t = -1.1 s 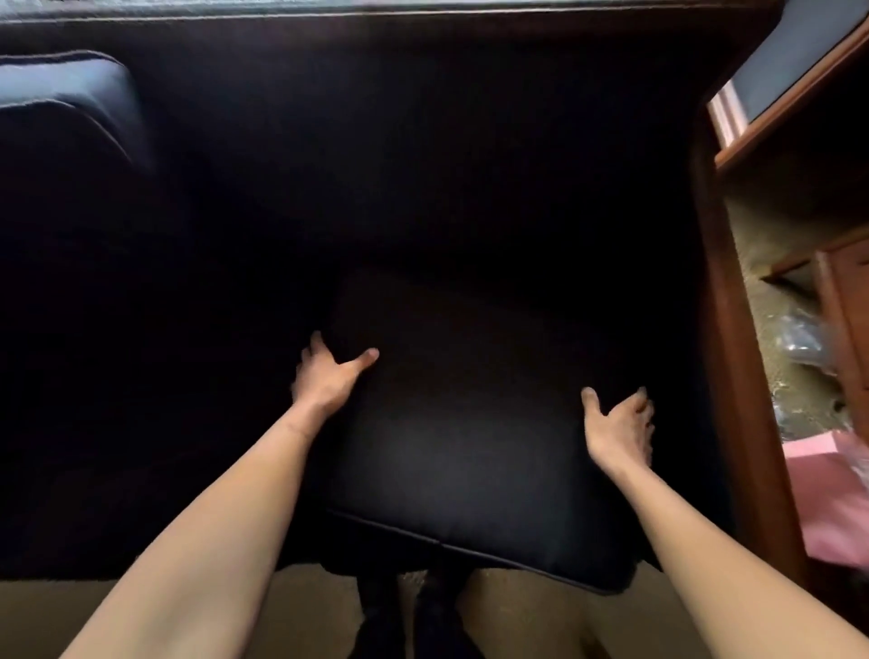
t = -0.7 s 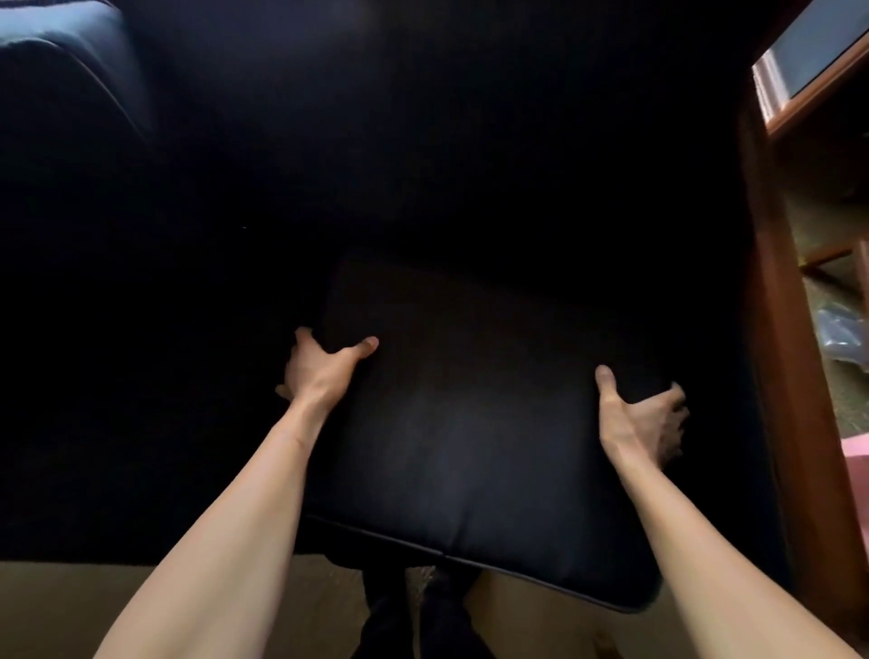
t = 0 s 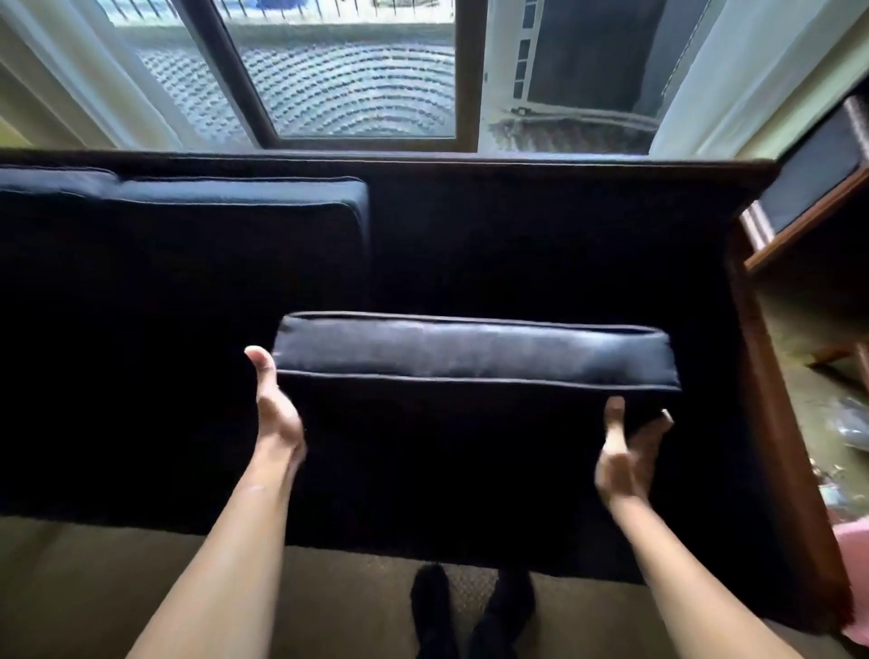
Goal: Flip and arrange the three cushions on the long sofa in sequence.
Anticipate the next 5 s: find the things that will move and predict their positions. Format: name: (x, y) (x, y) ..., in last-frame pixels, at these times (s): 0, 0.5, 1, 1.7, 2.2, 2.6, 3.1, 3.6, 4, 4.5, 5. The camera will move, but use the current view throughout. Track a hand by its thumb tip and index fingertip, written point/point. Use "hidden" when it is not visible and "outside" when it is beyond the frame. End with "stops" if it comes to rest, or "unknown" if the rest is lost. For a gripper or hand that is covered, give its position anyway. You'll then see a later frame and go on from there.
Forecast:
dark leather back cushion: (468, 397) (484, 402) (496, 392) (569, 297) (575, 295) (574, 294) (598, 290) stops
dark leather back cushion: (242, 251) (242, 251) (242, 251) (242, 251) (242, 251) (242, 251) (242, 251) (302, 287) (307, 290) (335, 289) (335, 279)
left hand: (258, 340)/(313, 347) (309, 347)/(307, 318) (373, 387)/(352, 307) (506, 249)/(485, 182) (501, 244)/(481, 181) (485, 251)/(479, 186) (276, 247)/(266, 224) (142, 200)/(111, 203) (148, 196)/(118, 203) (173, 197)/(142, 201) (156, 193)/(143, 184)
right hand: (615, 396)/(661, 414) (556, 430)/(580, 334) (596, 412)/(590, 342) (690, 254)/(680, 196) (673, 246)/(660, 185) (645, 262)/(641, 201) (428, 231)/(433, 199) (343, 222)/(344, 199) (353, 210)/(349, 205) (383, 209)/(381, 207) (368, 220)/(385, 194)

